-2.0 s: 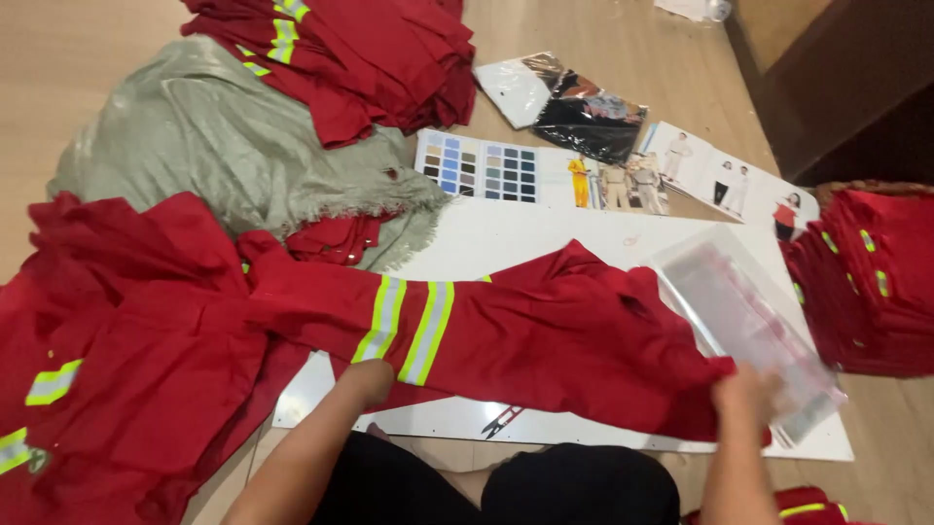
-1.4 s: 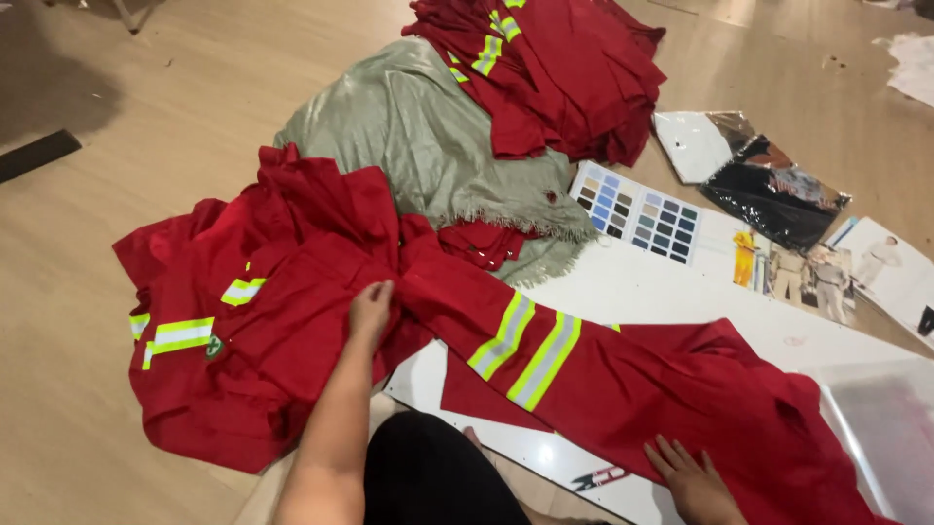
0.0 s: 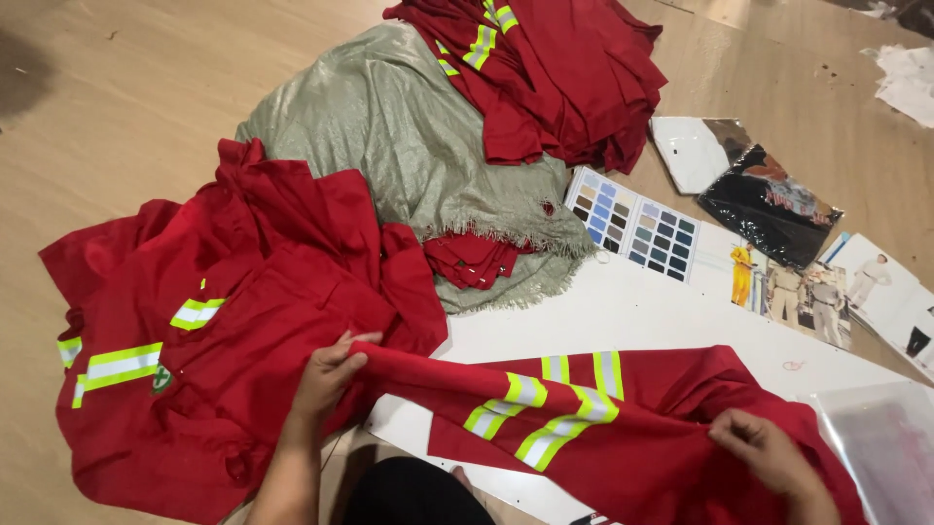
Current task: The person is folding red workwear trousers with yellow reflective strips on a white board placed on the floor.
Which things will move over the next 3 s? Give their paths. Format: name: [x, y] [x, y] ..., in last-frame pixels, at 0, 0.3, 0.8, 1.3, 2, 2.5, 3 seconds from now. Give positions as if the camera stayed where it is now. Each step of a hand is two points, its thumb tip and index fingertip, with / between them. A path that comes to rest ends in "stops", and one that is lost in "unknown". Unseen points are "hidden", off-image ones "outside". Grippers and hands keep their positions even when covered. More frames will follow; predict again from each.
red trousers with reflective strips: [628, 430] [612, 408] [561, 400] [554, 398] [566, 418] [591, 431] [606, 437]
left hand: [366, 361]/[378, 347] [392, 326]/[381, 309] [308, 324]/[295, 336] [295, 342]/[284, 354] [469, 327]/[457, 307] [591, 398]/[584, 356] [475, 369]/[465, 356]
right hand: [715, 434]/[711, 443] [644, 362]/[642, 356] [549, 373]/[569, 347] [651, 471]/[689, 414] [819, 490]/[811, 490] outside [785, 420]/[775, 391]

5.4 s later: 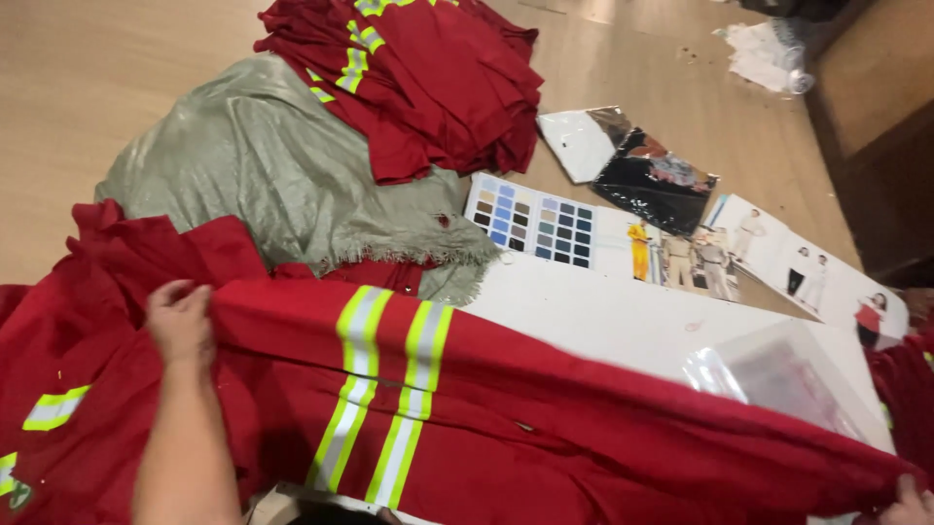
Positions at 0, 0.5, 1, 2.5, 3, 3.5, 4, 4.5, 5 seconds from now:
red trousers with reflective strips: [540, 423] [550, 449] [561, 431] [561, 420] [556, 411] [550, 407] [548, 412] stops
red thread snips: outside outside outside outside outside outside [499, 456] [477, 426] [466, 424]
left hand: [206, 290]/[187, 283] [181, 285]/[155, 269] [273, 318]/[252, 321] [426, 413]/[411, 360] [421, 407]/[411, 356] [467, 410]/[459, 412] [450, 410]/[450, 411] stops
right hand: [915, 464]/[905, 463] outside [706, 380]/[746, 364] [473, 429]/[470, 405] [514, 483]/[522, 491] [542, 515]/[541, 512] [506, 463]/[503, 448] [480, 442]/[489, 423] [475, 432]/[482, 419]

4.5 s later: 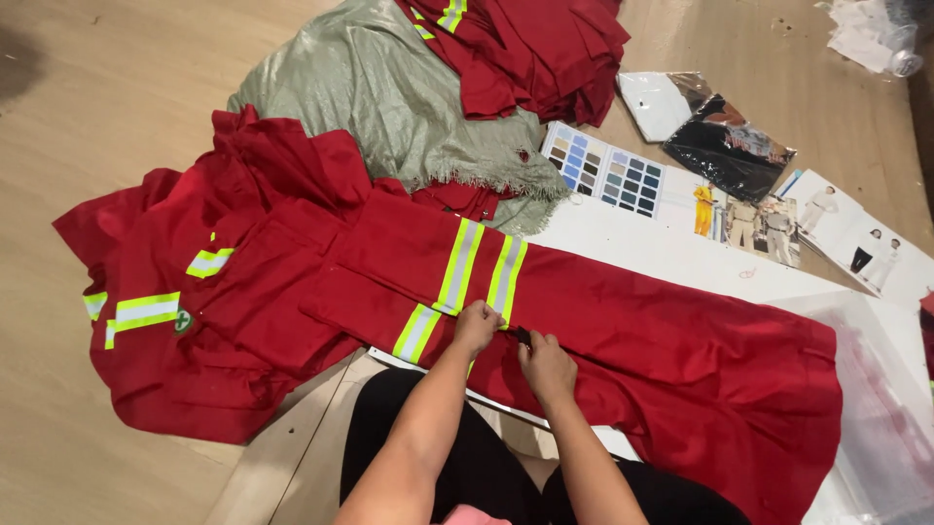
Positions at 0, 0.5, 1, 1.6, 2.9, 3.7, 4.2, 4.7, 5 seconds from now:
red thread snips: [521, 335] [511, 330] [511, 326] [511, 324] [515, 408] [517, 443] [544, 464] stops
left hand: [498, 318]/[496, 323] [499, 317]/[497, 321] [499, 314]/[498, 319] [498, 312]/[498, 316] [444, 344]/[441, 344] [395, 321]/[393, 326] [501, 336]/[495, 336] [507, 364]/[492, 318] [490, 374]/[486, 326]
right hand: [522, 348]/[531, 336] [519, 340]/[526, 329] [520, 335]/[527, 324] [518, 335]/[525, 324] [520, 407]/[522, 406] [535, 443]/[539, 449] [679, 417]/[675, 408] [780, 469]/[800, 497] [841, 456]/[855, 483]

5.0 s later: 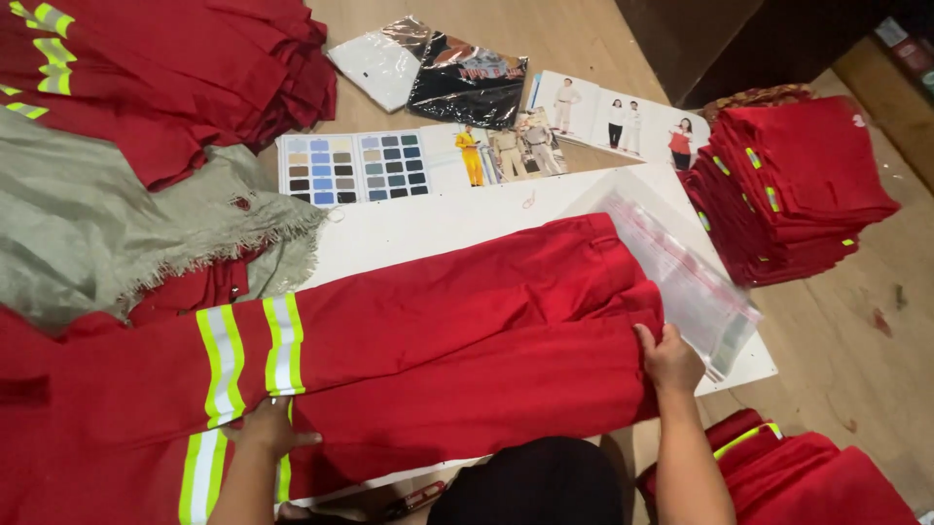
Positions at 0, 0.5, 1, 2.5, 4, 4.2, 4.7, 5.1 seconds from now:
red trousers with reflective strips: [387, 357] [378, 359] [394, 356] [402, 346] [407, 332] [402, 331] [413, 336] [405, 333]
left hand: [317, 444]/[291, 391] [356, 388]/[330, 388] [474, 351]/[448, 348] [452, 359]/[447, 341] [453, 356]/[437, 328] stops
right hand: [638, 331]/[658, 344] [629, 327]/[641, 314] [665, 316]/[674, 311] [651, 357]/[652, 359] [658, 325]/[663, 309] [676, 327]/[684, 325] [660, 385]/[667, 391] [663, 365]/[667, 377]

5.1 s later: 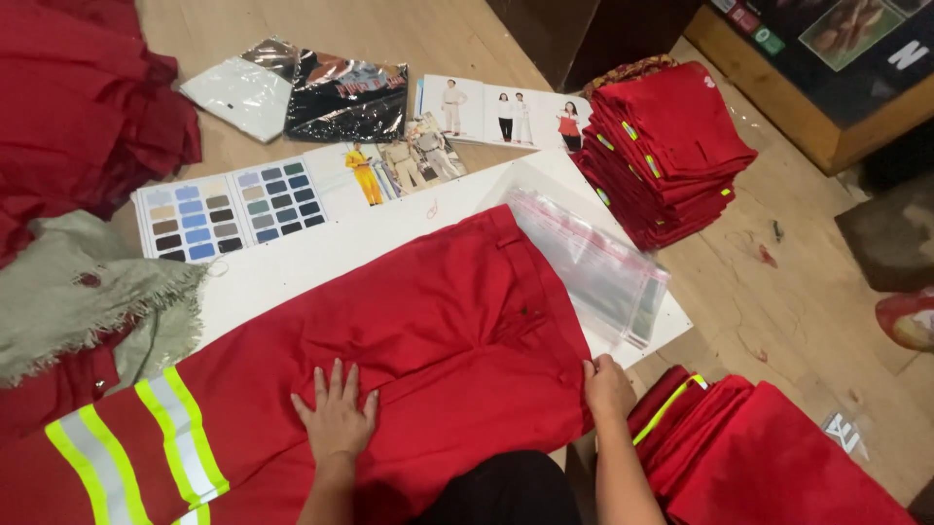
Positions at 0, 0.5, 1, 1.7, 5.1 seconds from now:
red trousers with reflective strips: [314, 386] [314, 394] [316, 380] [326, 387] [312, 419]
left hand: [376, 394]/[352, 367] [380, 395]/[355, 369] [381, 399]/[349, 369] [457, 367]/[446, 336] outside
right hand: [588, 361]/[595, 371] [534, 306]/[550, 321] [552, 298]/[561, 316] [558, 344]/[559, 325] [631, 274]/[627, 253]

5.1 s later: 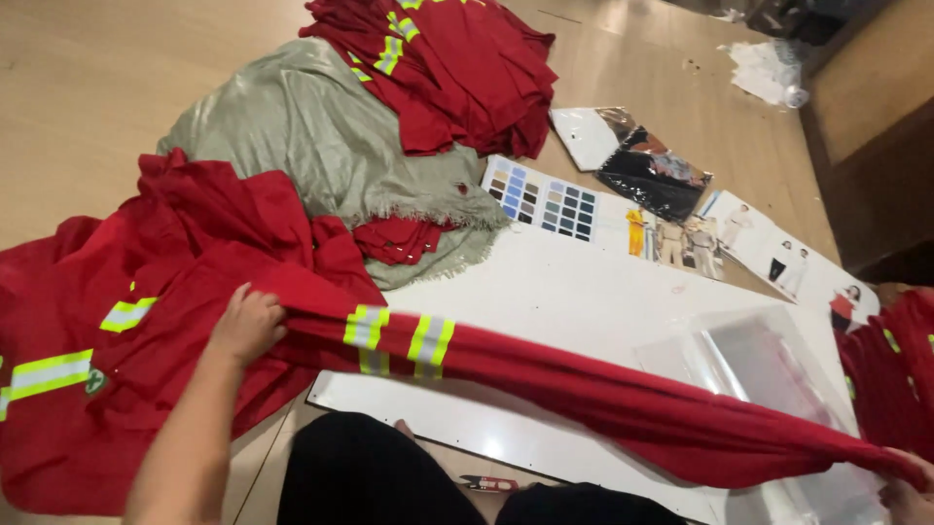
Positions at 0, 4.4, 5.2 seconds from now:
red trousers with reflective strips: [547, 376] [526, 382] [530, 382]
left hand: [279, 328]/[277, 317] [350, 343]/[335, 310] [441, 341]/[431, 304]
right hand: [884, 468]/[889, 446] [699, 423]/[720, 406] [676, 383]/[699, 365]

